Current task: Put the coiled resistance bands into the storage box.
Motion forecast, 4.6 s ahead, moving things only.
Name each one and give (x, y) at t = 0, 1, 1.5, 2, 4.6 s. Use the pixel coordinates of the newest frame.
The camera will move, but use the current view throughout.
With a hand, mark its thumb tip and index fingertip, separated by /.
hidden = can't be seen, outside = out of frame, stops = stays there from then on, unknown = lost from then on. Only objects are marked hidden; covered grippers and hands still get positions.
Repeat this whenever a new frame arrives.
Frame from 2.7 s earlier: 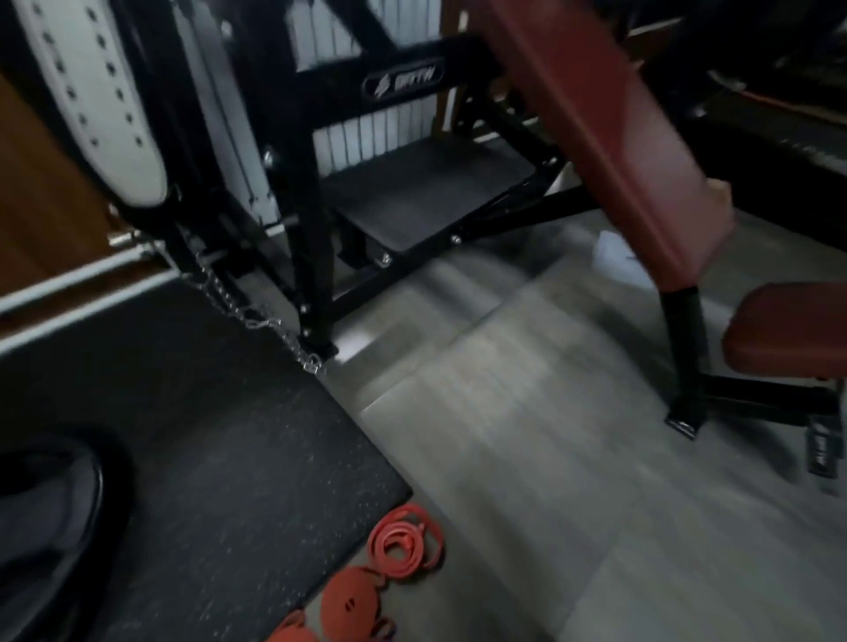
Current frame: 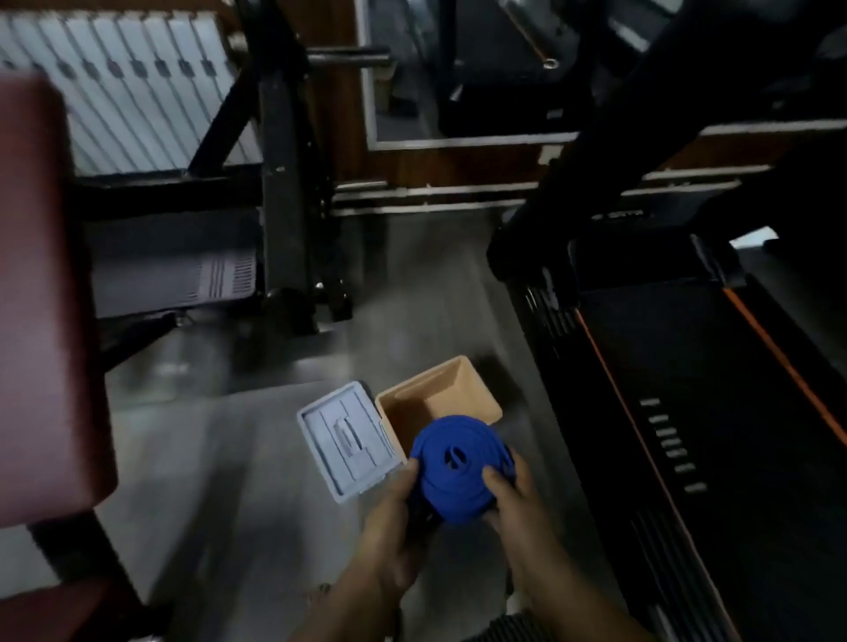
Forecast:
blue coiled resistance band: (458, 465) (451, 387) (413, 426) (406, 422) hidden
left hand: (424, 461)/(438, 458) (444, 397)/(442, 395) unknown

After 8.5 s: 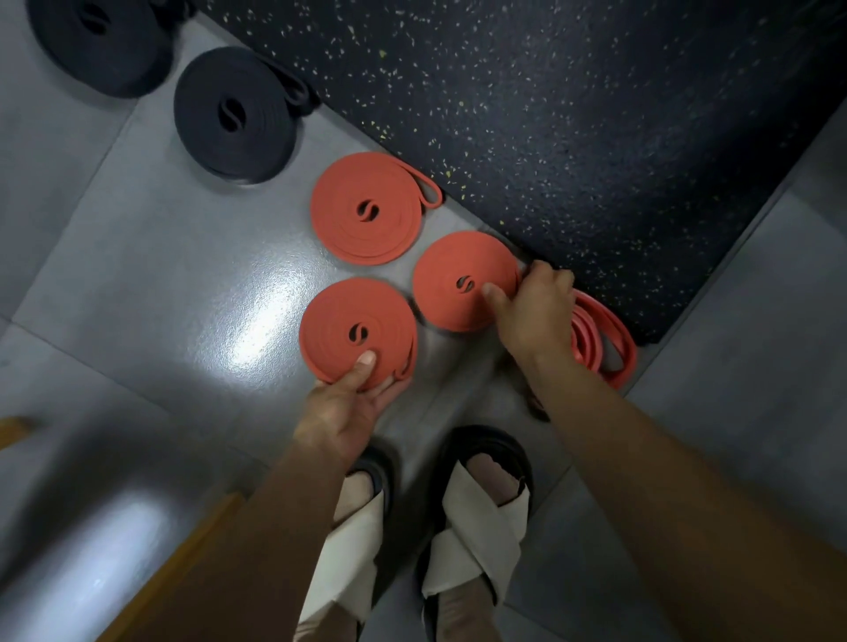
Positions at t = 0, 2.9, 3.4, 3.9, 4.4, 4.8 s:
red coiled resistance band: (359, 334) hidden hidden hidden outside outside
red coiled resistance band: (464, 282) hidden hidden hidden outside outside

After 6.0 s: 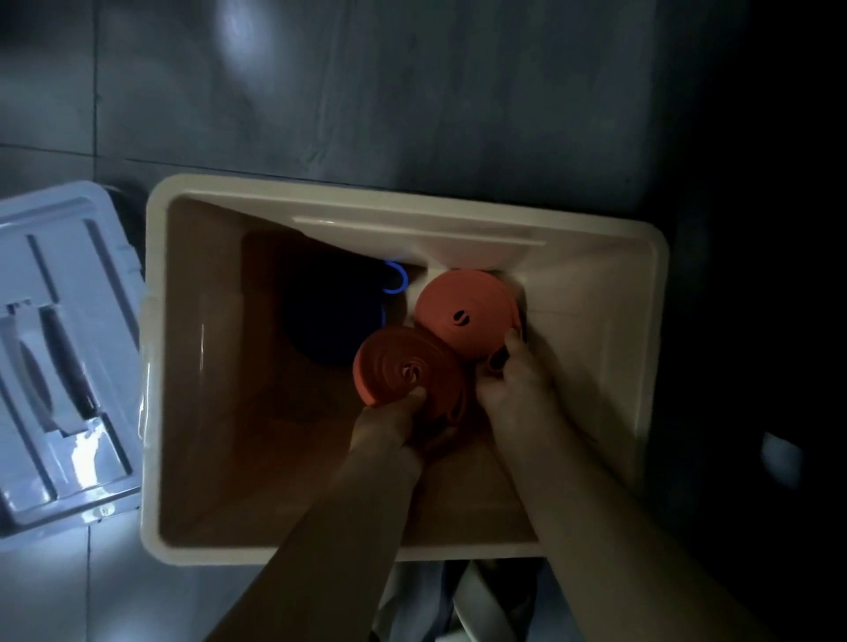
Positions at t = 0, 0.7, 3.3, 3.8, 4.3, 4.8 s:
red coiled resistance band: (409, 375) (454, 340) hidden hidden hidden hidden
red coiled resistance band: (464, 316) (488, 286) hidden hidden hidden hidden
left hand: (432, 391)/(417, 385) (471, 369)/(471, 355) unknown
right hand: (495, 328)/(492, 325) (482, 361)/(469, 356) unknown

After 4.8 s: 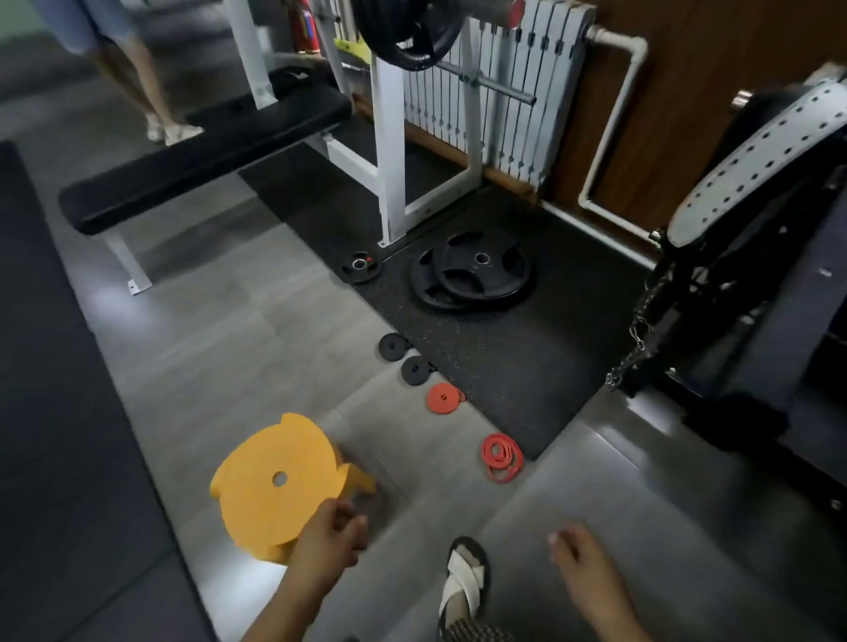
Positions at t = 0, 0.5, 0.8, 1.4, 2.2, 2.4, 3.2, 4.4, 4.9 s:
red coiled resistance band: (443, 398) (443, 398) (443, 398) (443, 398) (443, 397) (443, 394) (456, 399) (455, 612) hidden
left hand: (363, 518)/(360, 520) (384, 352)/(382, 352) (410, 312)/(407, 314) (433, 377)/(430, 378) (432, 391)/(430, 397) (433, 389)/(434, 388) (454, 390)/(453, 387) (437, 560)/(446, 576) outside
right hand: (548, 539)/(549, 539) (498, 384)/(495, 373) (480, 349)/(477, 346) (469, 388)/(468, 389) (462, 396)/(461, 399) (459, 400)/(460, 399) (469, 404)/(472, 402) (485, 632)/(490, 627) unknown

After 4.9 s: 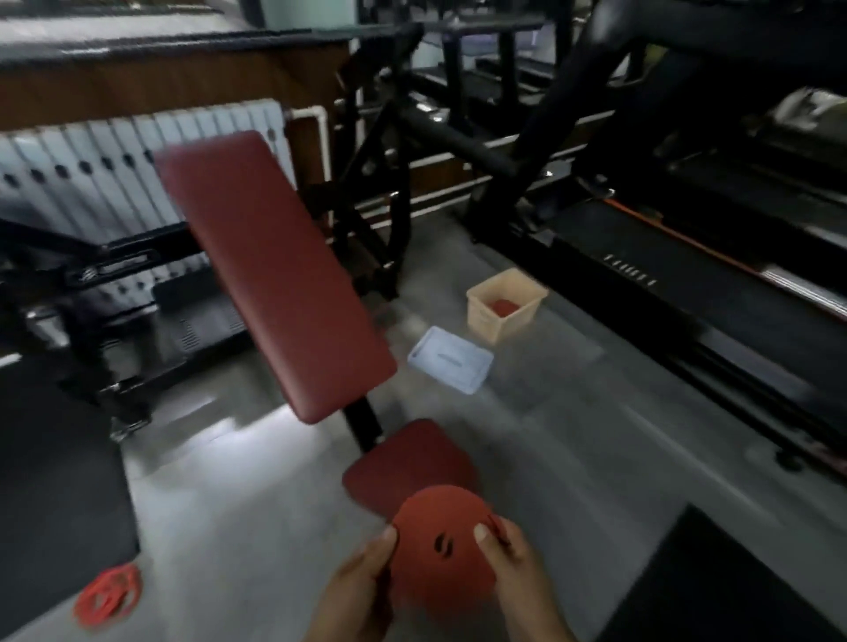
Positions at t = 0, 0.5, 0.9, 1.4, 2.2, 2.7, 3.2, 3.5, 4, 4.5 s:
red coiled resistance band: (443, 545) (588, 354) (640, 278) (582, 235) (509, 300) stops
left hand: (395, 533)/(411, 539) (466, 317)/(479, 314) (613, 271)/(620, 272) (566, 240)/(566, 240) (506, 307)/(500, 308) (504, 310)/(494, 312) (517, 290)/(507, 295) (521, 275)/(511, 277) (615, 297)/(606, 301) (688, 482)/(684, 492)
right hand: (470, 529)/(471, 516) (609, 346)/(613, 353) (652, 285)/(648, 283) (590, 234)/(585, 235) (515, 298)/(512, 299) (510, 304)/(514, 307) (529, 281)/(528, 285) (545, 260)/(543, 263) (609, 257)/(605, 256) (580, 360)/(572, 364)

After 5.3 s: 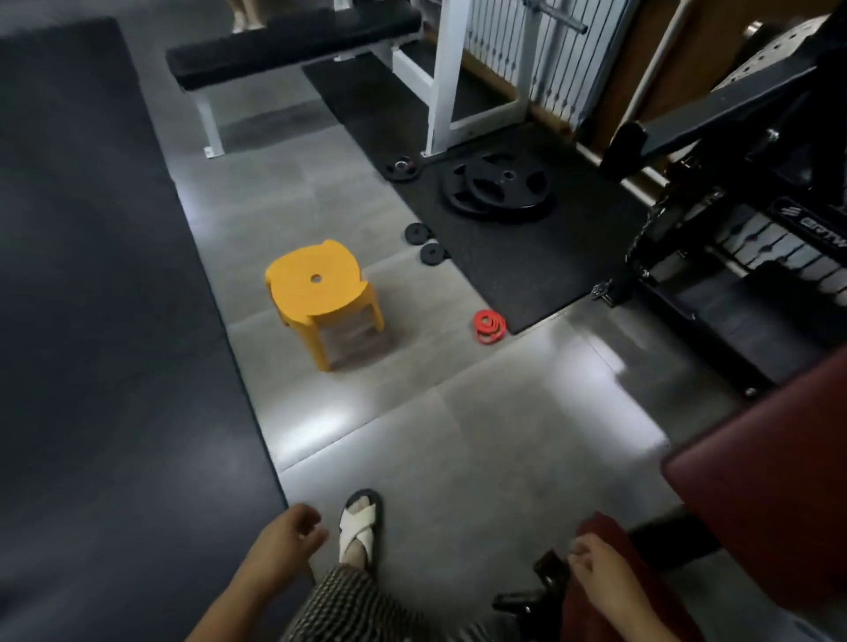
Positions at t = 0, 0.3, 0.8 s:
left hand: (324, 530)/(319, 525) (299, 389)/(297, 385) (376, 269)/(375, 265)
right hand: (572, 569)/(573, 563) (480, 440)/(479, 439) (501, 298)/(502, 295)

